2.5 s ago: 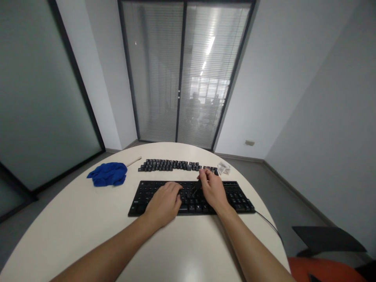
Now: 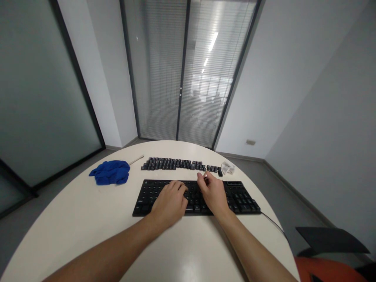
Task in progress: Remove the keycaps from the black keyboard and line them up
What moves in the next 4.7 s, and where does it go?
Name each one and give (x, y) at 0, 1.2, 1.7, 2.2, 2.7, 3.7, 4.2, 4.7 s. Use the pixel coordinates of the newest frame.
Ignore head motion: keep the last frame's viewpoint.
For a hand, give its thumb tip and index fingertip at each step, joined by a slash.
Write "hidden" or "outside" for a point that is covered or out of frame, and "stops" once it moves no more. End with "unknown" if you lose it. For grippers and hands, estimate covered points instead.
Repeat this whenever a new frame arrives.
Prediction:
right hand: (198, 174)/(202, 185) (204, 170)/(203, 179) (203, 171)/(203, 180) (201, 174)/(200, 180) stops

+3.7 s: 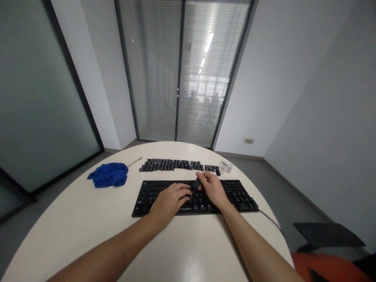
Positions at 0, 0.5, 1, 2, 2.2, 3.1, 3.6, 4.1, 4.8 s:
wire keycap puller: (196, 186) (196, 185) (196, 185) (204, 181) (204, 180) (205, 180) (205, 180) (205, 182) (203, 185)
black keycap: (191, 195) (190, 196) (189, 193) (180, 182) (178, 173) (177, 166) stops
left hand: (188, 197)/(193, 196) (188, 197)/(191, 196) (186, 196)/(188, 192) (181, 185)/(181, 183) (179, 177)/(178, 174) (178, 170)/(178, 168) (179, 170)/(179, 169) (190, 201)/(190, 189) (189, 201)/(190, 192)
right hand: (197, 172)/(198, 182) (197, 172)/(199, 182) (198, 172)/(199, 182) (212, 165)/(205, 172) (211, 165)/(205, 173) (211, 165)/(206, 173) (211, 165)/(206, 174) (208, 167)/(206, 177) (205, 169)/(203, 178)

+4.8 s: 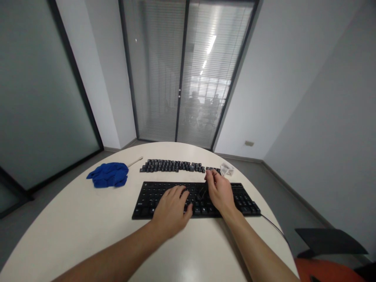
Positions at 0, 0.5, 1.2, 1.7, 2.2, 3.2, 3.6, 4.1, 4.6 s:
right hand: (207, 171)/(205, 180) (205, 172)/(204, 181) (202, 174)/(205, 185) (201, 175)/(204, 185) (197, 179)/(200, 187) (203, 174)/(202, 183) stops

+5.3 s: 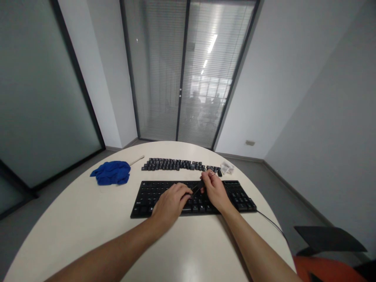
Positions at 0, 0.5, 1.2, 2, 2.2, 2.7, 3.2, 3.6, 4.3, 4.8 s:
wire keycap puller: (199, 186) (196, 183) (193, 183) (202, 181) (204, 181) (205, 181) (205, 180) (205, 181) (204, 181) (208, 181)
black keycap: (192, 193) (187, 188) (185, 185) (179, 191) (179, 192) (180, 192) (184, 174) (183, 170) stops
left hand: (189, 195)/(193, 195) (186, 188)/(189, 186) (183, 184)/(185, 184) (178, 194)/(184, 190) (179, 194)/(185, 190) (179, 193)/(185, 190) (182, 176)/(187, 174) (181, 171)/(185, 171) (181, 170)/(185, 170) (199, 206)/(195, 185)
right hand: (203, 172)/(203, 180) (200, 174)/(201, 179) (195, 179)/(199, 178) (206, 170)/(207, 175) (207, 170)/(208, 175) (209, 169)/(209, 175) (208, 170)/(208, 176) (208, 170)/(208, 176) (206, 171)/(207, 177) (213, 167)/(208, 175)

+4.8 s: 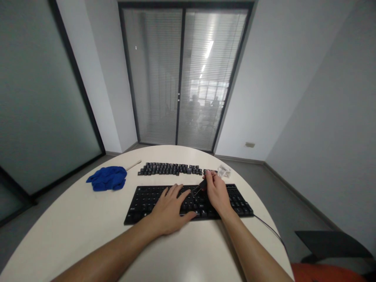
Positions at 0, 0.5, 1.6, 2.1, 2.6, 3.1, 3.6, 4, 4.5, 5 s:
black keyboard: (187, 202) (180, 202) stops
wire keycap puller: (202, 185) (196, 187) (194, 191) (193, 192) (192, 192) (191, 195) (193, 192) (194, 190) (195, 189) (191, 189)
left hand: (194, 211)/(190, 190) (183, 214)/(181, 192) stops
right hand: (207, 170)/(203, 179) (199, 174)/(198, 182) (194, 176)/(195, 187) (191, 179)/(192, 193) (191, 179)/(191, 193) (186, 184)/(191, 197) (191, 179)/(191, 189) (192, 179)/(193, 188) (196, 175)/(195, 185) (193, 177)/(192, 185)

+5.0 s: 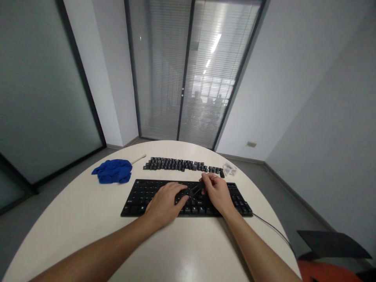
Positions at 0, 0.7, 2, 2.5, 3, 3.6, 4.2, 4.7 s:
wire keycap puller: (200, 186) (195, 188) (195, 190) (195, 190) (205, 186) (212, 185) stops
black keycap: (191, 193) (187, 194) (188, 199) (188, 201) (184, 195) (183, 195) (184, 181) (188, 169)
left hand: (187, 196)/(188, 188) (185, 195)/(188, 187) (184, 201)/(188, 196) (185, 203)/(188, 199) (183, 199)/(185, 194) (183, 198)/(185, 193) (185, 183)/(186, 180) (189, 173)/(190, 172)
right hand: (202, 174)/(200, 182) (196, 179)/(196, 185) (195, 178)/(195, 187) (195, 178)/(195, 188) (208, 171)/(205, 181) (215, 168)/(211, 178) stops

